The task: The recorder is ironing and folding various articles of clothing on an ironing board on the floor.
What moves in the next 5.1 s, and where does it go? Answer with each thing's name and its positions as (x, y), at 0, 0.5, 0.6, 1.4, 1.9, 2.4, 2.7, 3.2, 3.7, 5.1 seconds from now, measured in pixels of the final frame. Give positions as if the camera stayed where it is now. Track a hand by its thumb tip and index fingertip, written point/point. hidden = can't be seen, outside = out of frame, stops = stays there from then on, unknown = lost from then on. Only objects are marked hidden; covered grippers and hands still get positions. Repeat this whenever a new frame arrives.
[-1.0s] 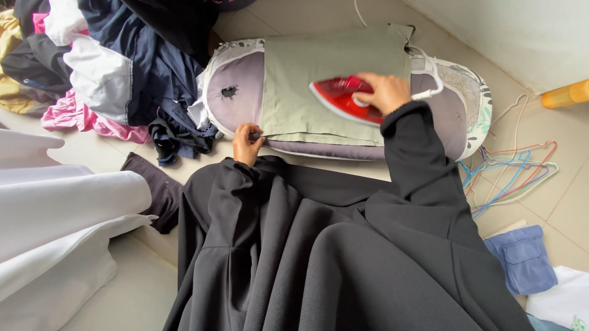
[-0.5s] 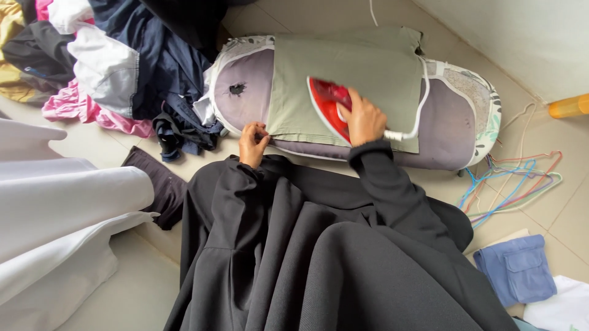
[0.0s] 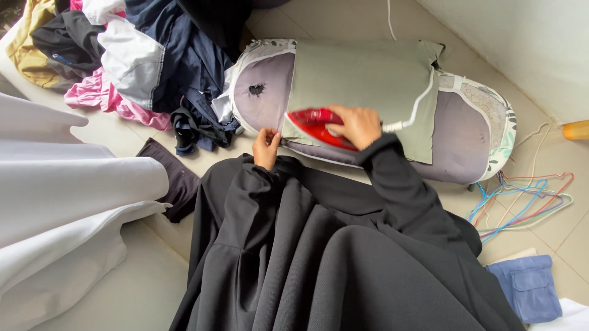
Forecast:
red clothes iron: (327, 128) (315, 87) (311, 87) (340, 132) (420, 144) (294, 102) (361, 96) (473, 126) (490, 142) (490, 142)
light green T-shirt: (361, 97) (361, 97) (361, 97) (361, 97) (361, 97) (361, 97) (361, 97) (370, 101) (363, 126) (388, 69)
left hand: (281, 134)/(278, 133) (285, 137)/(278, 136) (283, 137)/(276, 137) (263, 133)/(261, 132) (284, 135)/(280, 134) (279, 135)/(277, 135) (280, 135)/(278, 135) (291, 134)/(288, 133) (337, 174)/(342, 163) (279, 55)/(282, 40)
right hand: (328, 127)/(329, 108) (317, 82)/(328, 63) (313, 84)/(322, 64) (337, 131)/(345, 112) (422, 140)/(432, 123) (296, 99)/(304, 80) (363, 93)/(375, 76) (472, 122)/(502, 105) (392, 196)/(387, 179) (496, 108)/(501, 101)

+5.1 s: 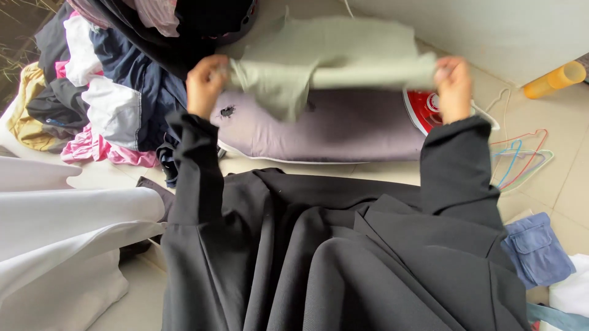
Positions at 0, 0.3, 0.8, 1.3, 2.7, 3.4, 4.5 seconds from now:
light green T-shirt: (327, 63) (320, 107) (323, 106) (320, 107) (318, 116) (322, 132) (291, 130)
left hand: (225, 73)/(224, 60) (248, 147)/(246, 130) (245, 117)/(244, 120) (249, 147)/(235, 130) (258, 79)/(247, 73) (247, 137)/(241, 130) (252, 124)/(270, 121)
right hand: (439, 73)/(440, 65) (405, 140)/(405, 132) (404, 138)/(406, 131) (402, 142)/(406, 132) (370, 82)/(367, 67) (396, 143)/(388, 131) (278, 151)/(276, 132)

